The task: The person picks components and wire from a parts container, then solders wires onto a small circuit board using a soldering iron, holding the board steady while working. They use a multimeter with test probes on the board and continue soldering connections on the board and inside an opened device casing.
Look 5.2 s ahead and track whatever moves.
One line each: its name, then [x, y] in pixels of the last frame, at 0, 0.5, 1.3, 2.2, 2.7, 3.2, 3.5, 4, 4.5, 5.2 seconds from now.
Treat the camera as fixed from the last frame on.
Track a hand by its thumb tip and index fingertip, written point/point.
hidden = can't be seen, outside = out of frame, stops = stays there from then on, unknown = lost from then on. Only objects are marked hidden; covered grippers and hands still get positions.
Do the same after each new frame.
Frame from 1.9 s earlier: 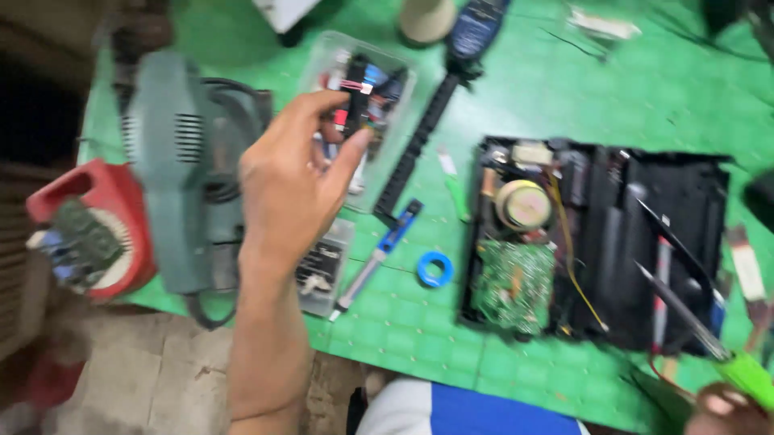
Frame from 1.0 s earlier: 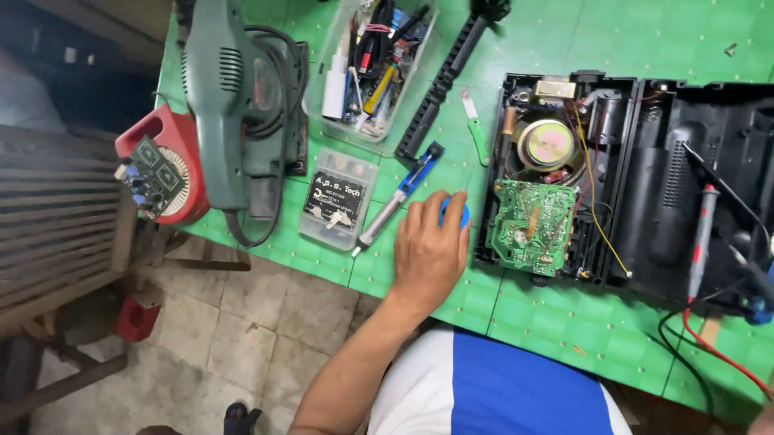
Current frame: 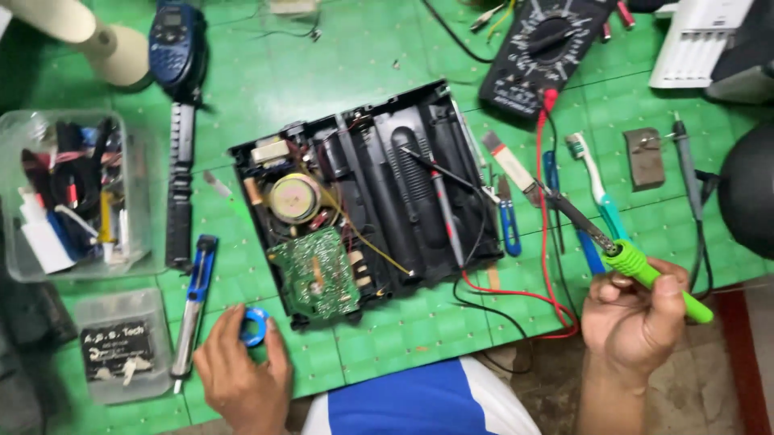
green soldering iron: [629, 260] [600, 260] [582, 242] [630, 207] [686, 176] [679, 176] [679, 179] [672, 187] [684, 208] [686, 200]
blue solder spool: [252, 326] [256, 322] [249, 328] [254, 320] [257, 316] [256, 309] stops
right hand: [665, 278]/[655, 275] [641, 275]/[626, 261] [622, 254]/[607, 242] [679, 230]/[648, 218] [717, 205]/[685, 193] [713, 207]/[673, 194] [712, 210]/[675, 199] [705, 212]/[674, 204] [695, 255]/[681, 231] [705, 238]/[682, 221]

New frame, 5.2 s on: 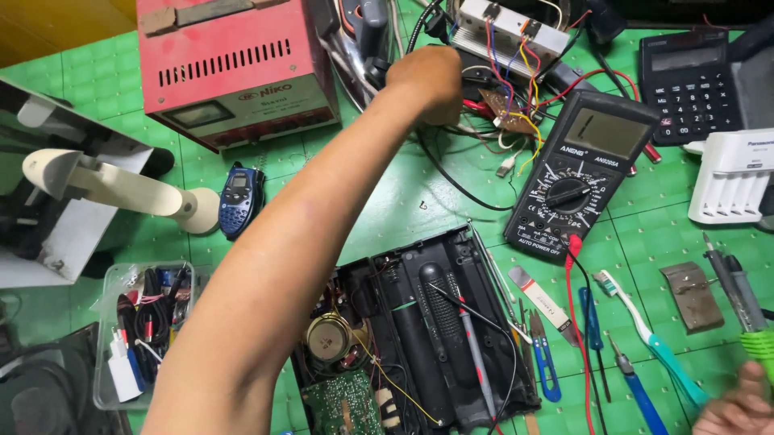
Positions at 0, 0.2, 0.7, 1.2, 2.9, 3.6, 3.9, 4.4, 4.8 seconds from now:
green soldering iron: [758, 344] [759, 345] [758, 346] [753, 348] [722, 266] [717, 274] [725, 300] [744, 360] [737, 356]
red and black wire with barrel plug: hidden hidden hidden [473, 100] [296, 177] [300, 194] [282, 192] [329, 224] [312, 230]
left hand: [450, 112]/[445, 90] [472, 117]/[464, 108] [451, 54]/[463, 46] [477, 14]/[454, 26] [203, 124]/[204, 140] [217, 183]/[222, 188] [197, 208]/[192, 214] [273, 232]/[270, 232] [433, 202]/[418, 190]
right hand: outside/[758, 368] outside/[757, 371] outside/[757, 378] outside/[772, 375] [754, 372]/[742, 345] [753, 381]/[743, 353] unknown

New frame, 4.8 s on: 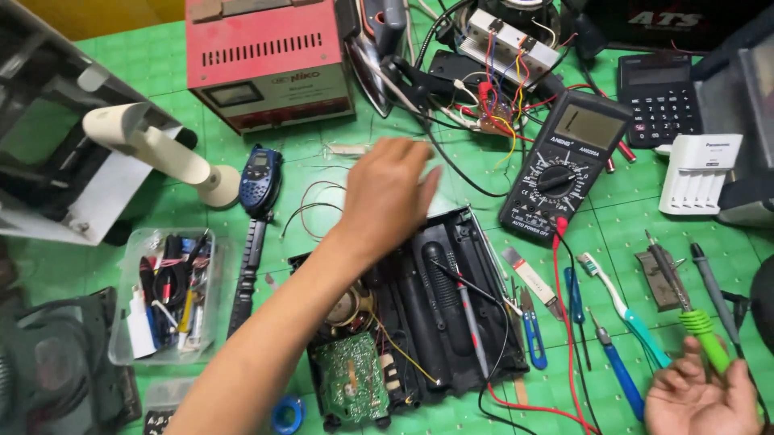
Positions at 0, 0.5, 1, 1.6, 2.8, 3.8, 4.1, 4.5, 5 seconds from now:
green soldering iron: [697, 324] [696, 322] [694, 319] [694, 316] [696, 319] [724, 331] [703, 317] [637, 277] [560, 225]
small brown circuit board with wires: [497, 116] [497, 116] [499, 114] [496, 115] [498, 122] [485, 121] stops
left hand: [439, 171]/[426, 160] [506, 150]/[477, 150] [499, 107]/[466, 104] [465, 135]/[451, 140] [494, 120]/[485, 114] [455, 138]/[464, 134] [444, 147]/[450, 145] [451, 130]/[453, 123] [454, 136]/[457, 132]
right hand: [740, 362]/[712, 342] [736, 360]/[710, 340] [733, 353]/[712, 336] [734, 350]/[713, 335] [738, 351]/[716, 337] [766, 380]/[750, 349] [745, 365]/[736, 334] [673, 320]/[675, 294] [588, 258]/[588, 239]

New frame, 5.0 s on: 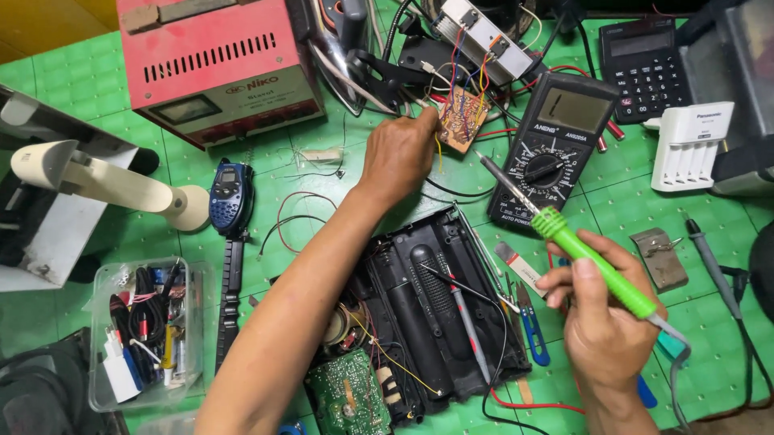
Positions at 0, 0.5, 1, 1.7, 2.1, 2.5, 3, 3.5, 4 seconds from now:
green soldering iron: [550, 225] [509, 182] [498, 178] [490, 172] stops
left hand: [431, 132]/[434, 128] [415, 151]/[446, 119] [415, 147]/[424, 138] [426, 141]/[431, 139] [427, 143]/[428, 138] [410, 145]/[424, 135] stops
right hand: [583, 260]/[582, 237] [531, 208]/[532, 188] [515, 202]/[518, 181] [504, 200]/[507, 178] [503, 201]/[507, 177] stops

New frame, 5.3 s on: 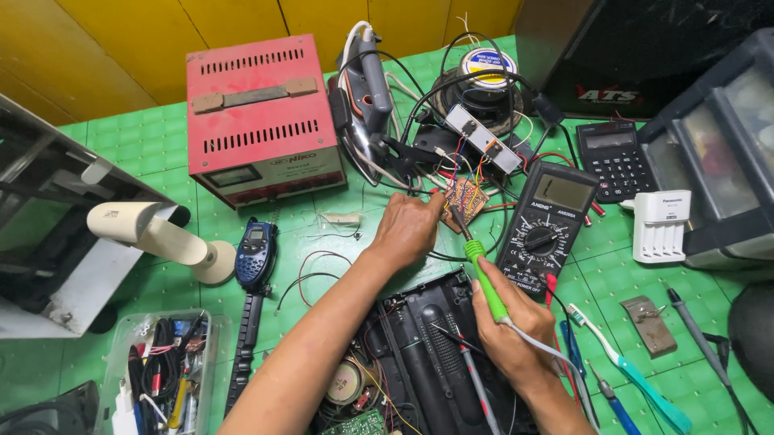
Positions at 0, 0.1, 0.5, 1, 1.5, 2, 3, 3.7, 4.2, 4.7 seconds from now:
left hand: [418, 222]/[433, 212] [417, 222]/[434, 210] [418, 222]/[434, 210] [418, 227]/[435, 210] [420, 227]/[437, 207] [421, 221]/[438, 206] [427, 210]/[441, 201] [430, 211]/[441, 204] [426, 216]/[438, 206] [424, 216]/[441, 204]
right hand: [479, 283]/[482, 256] [479, 284]/[481, 257] [480, 283]/[483, 257] [481, 283]/[483, 257] [484, 292]/[487, 270] [478, 292]/[481, 268] [477, 297]/[484, 274] [478, 286]/[478, 263] [476, 283]/[474, 261] [468, 285]/[468, 260]

